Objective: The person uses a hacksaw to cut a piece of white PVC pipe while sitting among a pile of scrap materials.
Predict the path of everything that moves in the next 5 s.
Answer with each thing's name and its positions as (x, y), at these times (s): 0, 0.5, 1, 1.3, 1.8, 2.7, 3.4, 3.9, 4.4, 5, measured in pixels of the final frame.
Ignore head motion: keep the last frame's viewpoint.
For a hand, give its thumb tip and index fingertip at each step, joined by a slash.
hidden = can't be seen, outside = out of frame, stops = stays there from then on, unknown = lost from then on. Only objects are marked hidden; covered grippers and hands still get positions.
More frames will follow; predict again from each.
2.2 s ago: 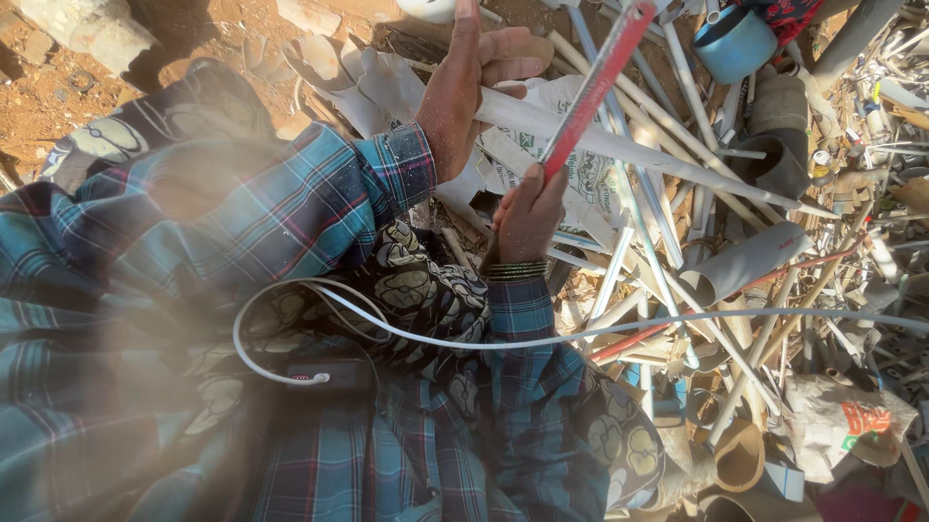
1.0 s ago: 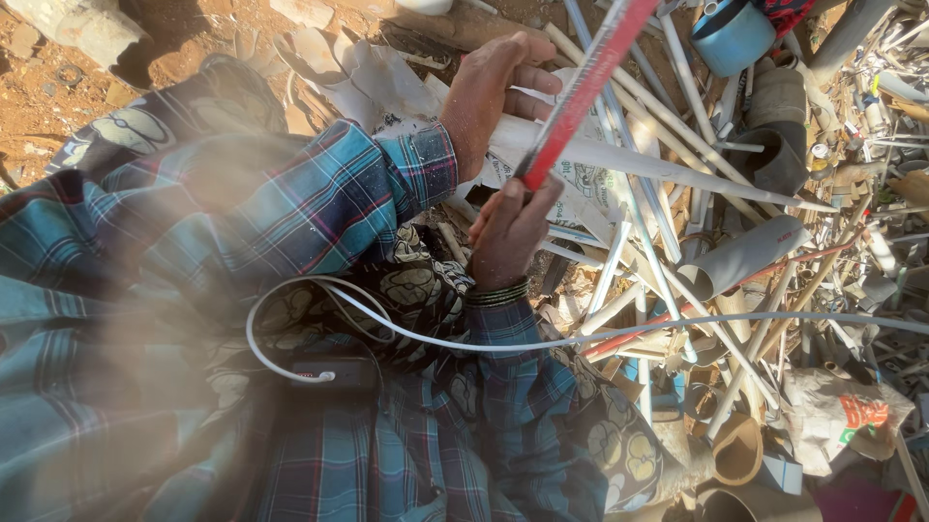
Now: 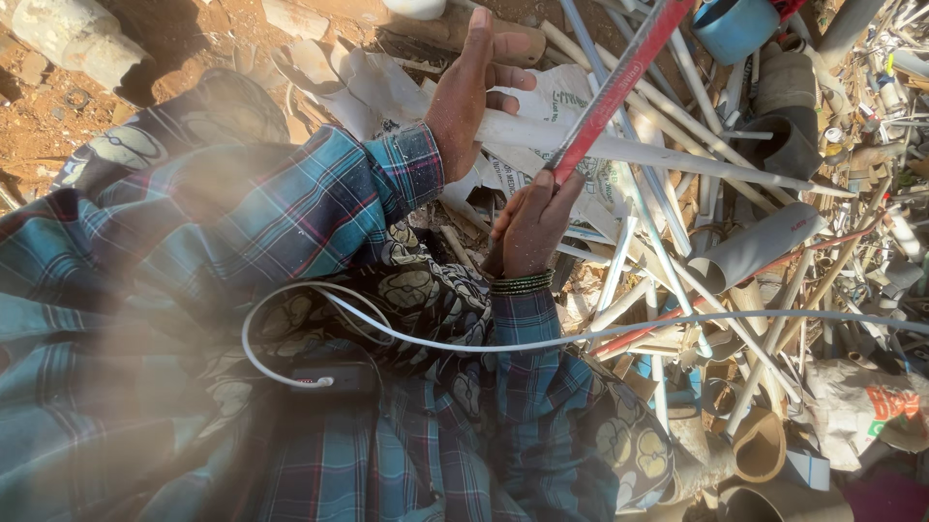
red hacksaw blade: (607, 97) (559, 91) (590, 93) (553, 84) (610, 98) (677, 176) (599, 111) (633, 84) (606, 83) (647, 76)
long white PVC pipe: (650, 157) (651, 158) (646, 162) (648, 155) (650, 165) (643, 142) (569, 90) (560, 89) (549, 88) (571, 105)
left hand: (479, 32)/(528, 50) (485, 19)/(540, 39) (484, 25)/(541, 46) (471, 25)/(532, 40) (454, 25)/(503, 44) outside/(488, 7) outside unknown
right hand: (551, 169)/(544, 165) (512, 177)/(508, 173) (532, 175)/(526, 173) (508, 176)/(510, 170) (568, 171)/(565, 169) (625, 201)/(617, 206) (553, 194)/(559, 191) (593, 174)/(590, 177) (582, 169)/(580, 171) (607, 164)/(599, 173)

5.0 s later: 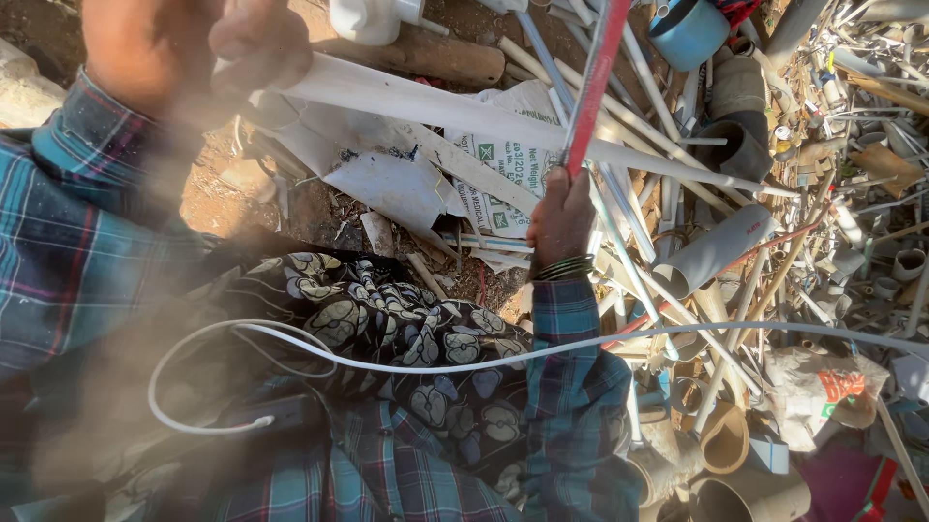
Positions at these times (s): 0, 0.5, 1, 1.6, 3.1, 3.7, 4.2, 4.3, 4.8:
red hacksaw blade: (594, 87) (568, 104) (607, 137) (618, 142) (618, 136) (639, 123) (626, 119) (585, 96) (586, 93)
long white PVC pipe: (515, 128) (509, 115) (503, 124) (513, 126) (519, 128) (527, 127) (551, 145) stops
left hand: outside/(214, 46) outside outside outside outside outside/(274, 20) outside/(342, 40) outside/(344, 38) (287, 3)/(310, 16)
right hand: (563, 174)/(556, 183) (532, 175)/(533, 182) (562, 176)/(553, 189) (581, 175)/(562, 189) (575, 171)/(563, 180) (595, 171)/(581, 181) (588, 172)/(576, 185) (572, 175)/(564, 183) (570, 171)/(562, 184)

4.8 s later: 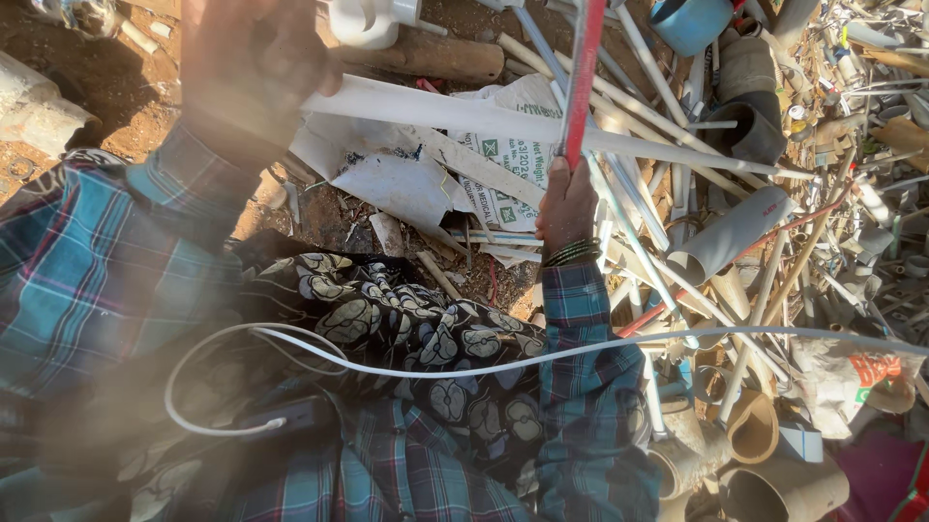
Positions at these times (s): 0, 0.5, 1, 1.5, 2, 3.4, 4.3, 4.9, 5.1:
red hacksaw blade: (582, 81) (596, 107) (575, 93) (595, 109) (605, 125) (614, 149) (548, 87) (595, 96) (606, 113)
long white PVC pipe: (537, 129) (528, 131) (521, 135) (523, 125) (527, 121) (529, 126) (498, 93) stops
left hand: (264, 9)/(290, 20) (237, 3)/(257, 18) (251, 20)/(262, 30) (249, 3)/(265, 22) (261, 2)/(277, 20) outside outside outside/(152, 5) outside/(172, 17)
right hand: (569, 162)/(562, 175) (562, 164)/(555, 173) (533, 154)/(539, 160) (558, 164)/(556, 172) (559, 166)/(553, 177) (576, 176)/(568, 186) (518, 165)/(524, 166) (560, 154)/(553, 161) (563, 157)/(553, 165)

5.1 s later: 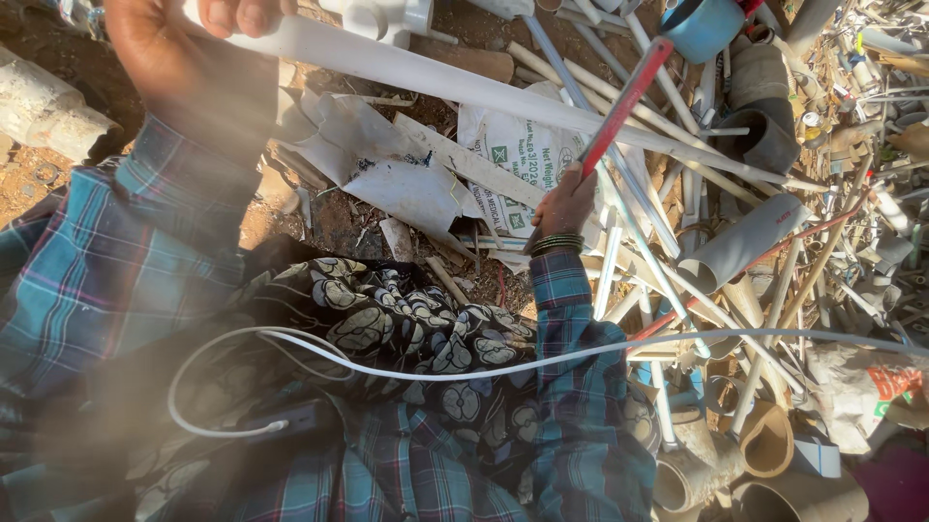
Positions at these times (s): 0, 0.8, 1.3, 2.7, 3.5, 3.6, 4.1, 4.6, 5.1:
red hacksaw blade: (617, 116) (613, 115) (558, 75) (603, 125) (576, 97) (617, 133) (608, 135) (616, 135) (620, 139)
long white PVC pipe: (504, 99) (512, 104) (508, 88) (463, 104) (474, 89) (479, 92) (472, 93) (478, 90) (513, 98)
left hand: outside/(192, 22) outside/(212, 20) outside/(215, 12) outside outside/(246, 7) outside/(250, 16) outside/(258, 9) outside/(300, 11) outside
right hand: (573, 160)/(563, 168) (570, 163)/(557, 171) (533, 155)/(532, 152) (563, 157)/(553, 166) (541, 160)/(538, 165) (567, 163)/(557, 171) (562, 165)/(550, 173) (571, 168)/(560, 174) (577, 166)/(566, 177)

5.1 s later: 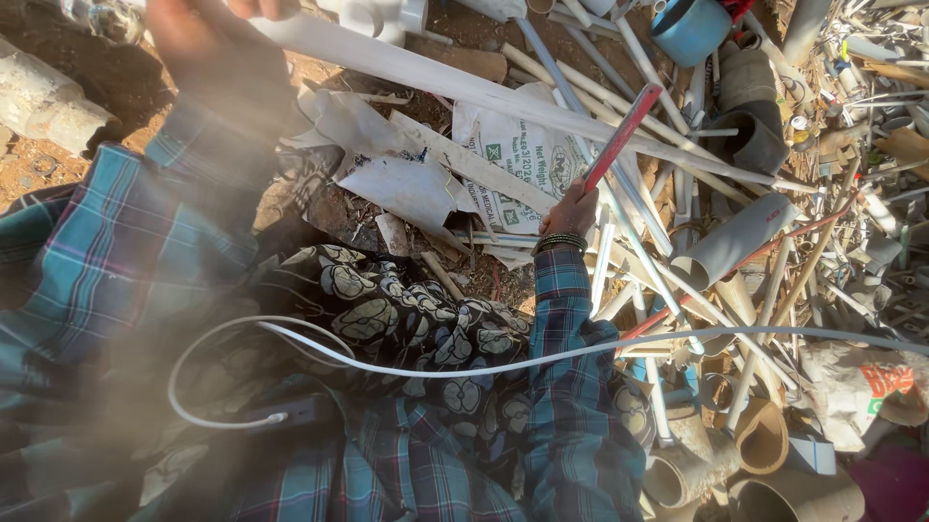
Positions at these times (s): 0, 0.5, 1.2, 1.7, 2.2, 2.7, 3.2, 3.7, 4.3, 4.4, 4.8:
red hacksaw blade: (615, 144) (570, 90) (618, 118) (609, 130) (618, 140) (613, 112) (628, 129) (646, 126) (630, 89) (617, 114) (606, 116)
long white PVC pipe: (508, 101) (508, 87) (442, 103) (442, 101) (457, 98) (470, 89) (478, 90) (494, 91) (537, 75) (535, 79) (491, 93)
left hand: outside outside/(237, 15) outside/(230, 2) outside outside/(260, 15) outside/(259, 15) outside/(268, 21) outside/(284, 40) (316, 3)/(323, 31) (323, 7)/(330, 31) outside
right hand: (574, 171)/(563, 182) (537, 160)/(545, 152) (575, 152)/(562, 161) (561, 162)/(553, 170) (572, 163)/(560, 171) (571, 154)/(562, 165) (595, 154)/(579, 172) (609, 156)/(595, 174) (586, 140)/(574, 154) (575, 145)/(566, 158) (571, 154)/(557, 164)

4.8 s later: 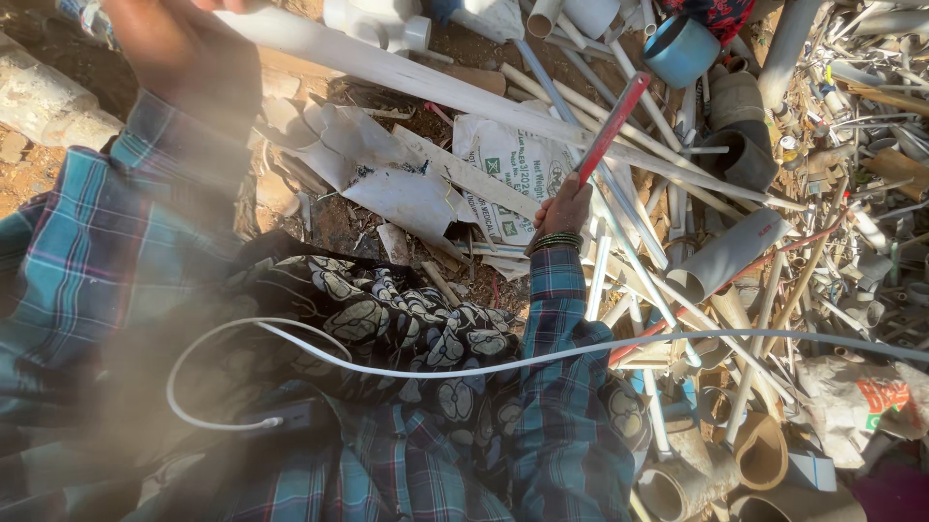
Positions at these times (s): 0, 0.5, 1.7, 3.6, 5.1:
red hacksaw blade: (607, 133) (606, 125) (551, 103) (498, 94) (508, 100)
left hand: outside/(251, 16) outside/(204, 19) outside/(214, 24) outside/(252, 14) outside
right hand: (573, 169)/(560, 178) (560, 163)/(557, 170) (534, 167)/(542, 163) (489, 171)/(498, 167) (500, 168)/(503, 168)

